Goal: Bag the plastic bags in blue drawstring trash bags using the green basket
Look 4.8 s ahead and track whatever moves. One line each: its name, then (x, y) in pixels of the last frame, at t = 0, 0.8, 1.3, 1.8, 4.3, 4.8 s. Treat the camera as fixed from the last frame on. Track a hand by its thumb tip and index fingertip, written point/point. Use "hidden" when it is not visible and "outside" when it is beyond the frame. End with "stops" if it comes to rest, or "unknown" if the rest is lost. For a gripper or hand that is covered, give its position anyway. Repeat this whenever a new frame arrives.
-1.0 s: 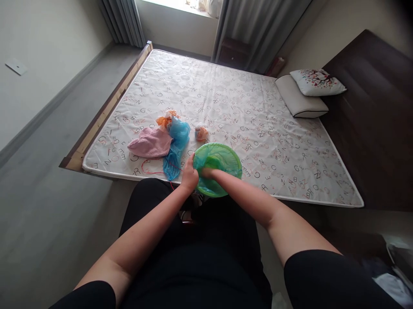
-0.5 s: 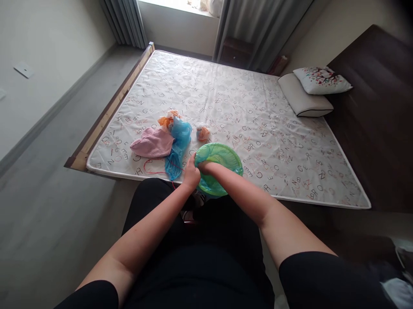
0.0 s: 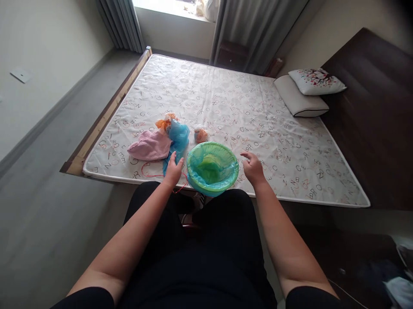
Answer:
crumpled clear and orange plastic bag: (201, 136) (201, 136) (200, 129) (198, 122) (205, 171) (205, 171)
left hand: (182, 159)/(176, 152) (189, 145)/(190, 141) unknown
right hand: (245, 162)/(238, 156) (239, 186)/(241, 184) (235, 185)/(238, 185) (234, 187)/(234, 187) (239, 191)/(238, 186) (226, 170)/(225, 172)

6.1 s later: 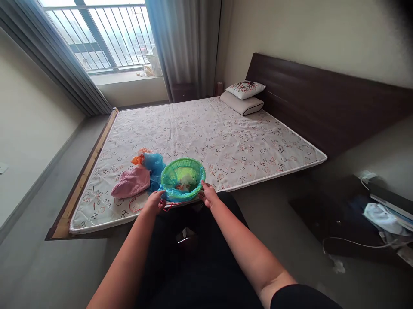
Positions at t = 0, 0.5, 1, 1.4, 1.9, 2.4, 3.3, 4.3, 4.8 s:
green plastic basket: (183, 179) (182, 179) (170, 188) (177, 186) (173, 186) (165, 191) (149, 201) stops
blue drawstring trash bag: (181, 185) (180, 186) (172, 190) (174, 192) (175, 190) (181, 191) (188, 182) (183, 185) (174, 180)
left hand: (166, 191)/(162, 190) (165, 189)/(160, 188) (177, 189)/(170, 179) (160, 186)/(155, 182) (162, 186)/(157, 185) (160, 187)/(157, 186) (165, 191)/(166, 188) (148, 199)/(142, 202) (134, 190)/(132, 189)
right hand: (201, 180)/(202, 184) (195, 188)/(197, 189) (174, 208)/(176, 208) (181, 206)/(183, 205) (175, 204)/(177, 206) (200, 188)/(203, 188) unknown

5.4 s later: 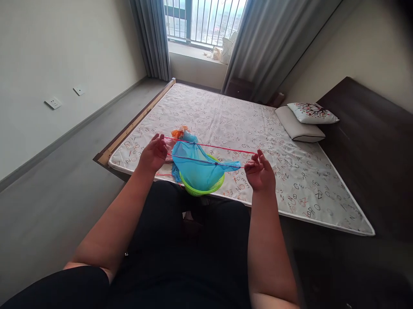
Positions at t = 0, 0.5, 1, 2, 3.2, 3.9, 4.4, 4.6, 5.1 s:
blue drawstring trash bag: (200, 169) (203, 170) (198, 173) (208, 176) (210, 179) (209, 184) (212, 186) (213, 186) (209, 175)
left hand: (161, 141)/(158, 136) (192, 156)/(192, 148) (204, 169)/(201, 165) (209, 176)/(204, 150) (204, 156)/(202, 163) (216, 168)/(213, 164) (220, 175)/(214, 178) (214, 170)/(211, 174) (186, 158)/(185, 159)
right hand: (258, 155)/(258, 152) (232, 162)/(231, 152) (200, 165)/(197, 165) (222, 150)/(223, 152) (228, 151)/(230, 157) (214, 156)/(214, 159) (219, 154)/(219, 158) (226, 154)/(226, 159) (254, 159)/(255, 164)

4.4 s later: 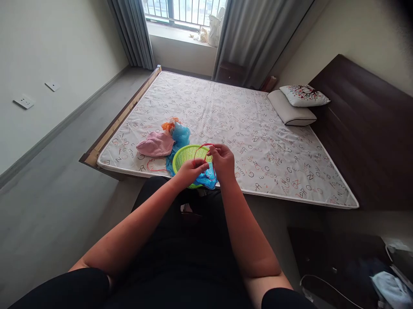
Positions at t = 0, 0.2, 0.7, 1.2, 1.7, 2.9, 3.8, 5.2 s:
blue drawstring trash bag: (206, 178) (206, 178) (202, 167) (204, 164) (204, 167) (205, 166) (201, 168) (194, 171)
left hand: (212, 166)/(207, 169) (205, 161)/(204, 166) (177, 151)/(176, 153) (165, 152)/(167, 150) (169, 155)/(168, 158) (179, 156)/(178, 145) (173, 151)/(174, 145) (172, 144)/(175, 139)
right hand: (211, 144)/(211, 148) (217, 144)/(219, 149) (247, 147)/(248, 152) (257, 152)/(261, 147) (268, 155)/(258, 149) (262, 158)/(276, 153) (248, 159)/(262, 150) (198, 172)/(197, 169)

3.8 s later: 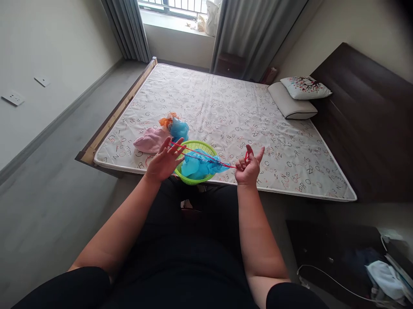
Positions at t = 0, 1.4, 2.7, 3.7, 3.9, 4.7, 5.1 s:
blue drawstring trash bag: (201, 164) (193, 167) (192, 171) (205, 170) (206, 169) (203, 169) (197, 166)
left hand: (171, 147)/(172, 141) (170, 140)/(173, 135) (192, 151)/(191, 145) (202, 164)/(203, 164) (212, 172)/(211, 166) (216, 179)/(215, 178) (218, 177)/(217, 178)
right hand: (249, 154)/(264, 145) (197, 169)/(197, 165) (189, 164)/(190, 167) (232, 145)/(230, 145) (228, 144)/(225, 143) (244, 138)/(240, 140) (219, 143)/(213, 146)

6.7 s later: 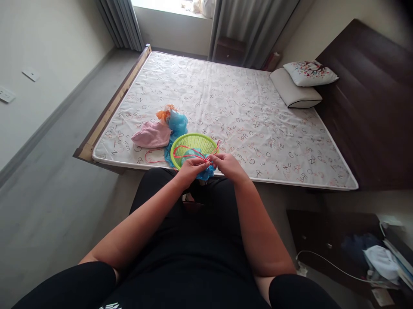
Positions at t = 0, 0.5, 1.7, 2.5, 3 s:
left hand: (213, 163)/(211, 166) (207, 158)/(205, 159) (205, 160)/(204, 159) (205, 158)/(206, 160) (207, 161)/(206, 163)
right hand: (209, 154)/(211, 164) (206, 155)/(207, 157) (207, 158)/(208, 158) (204, 164)/(201, 164) (200, 165)/(206, 165)

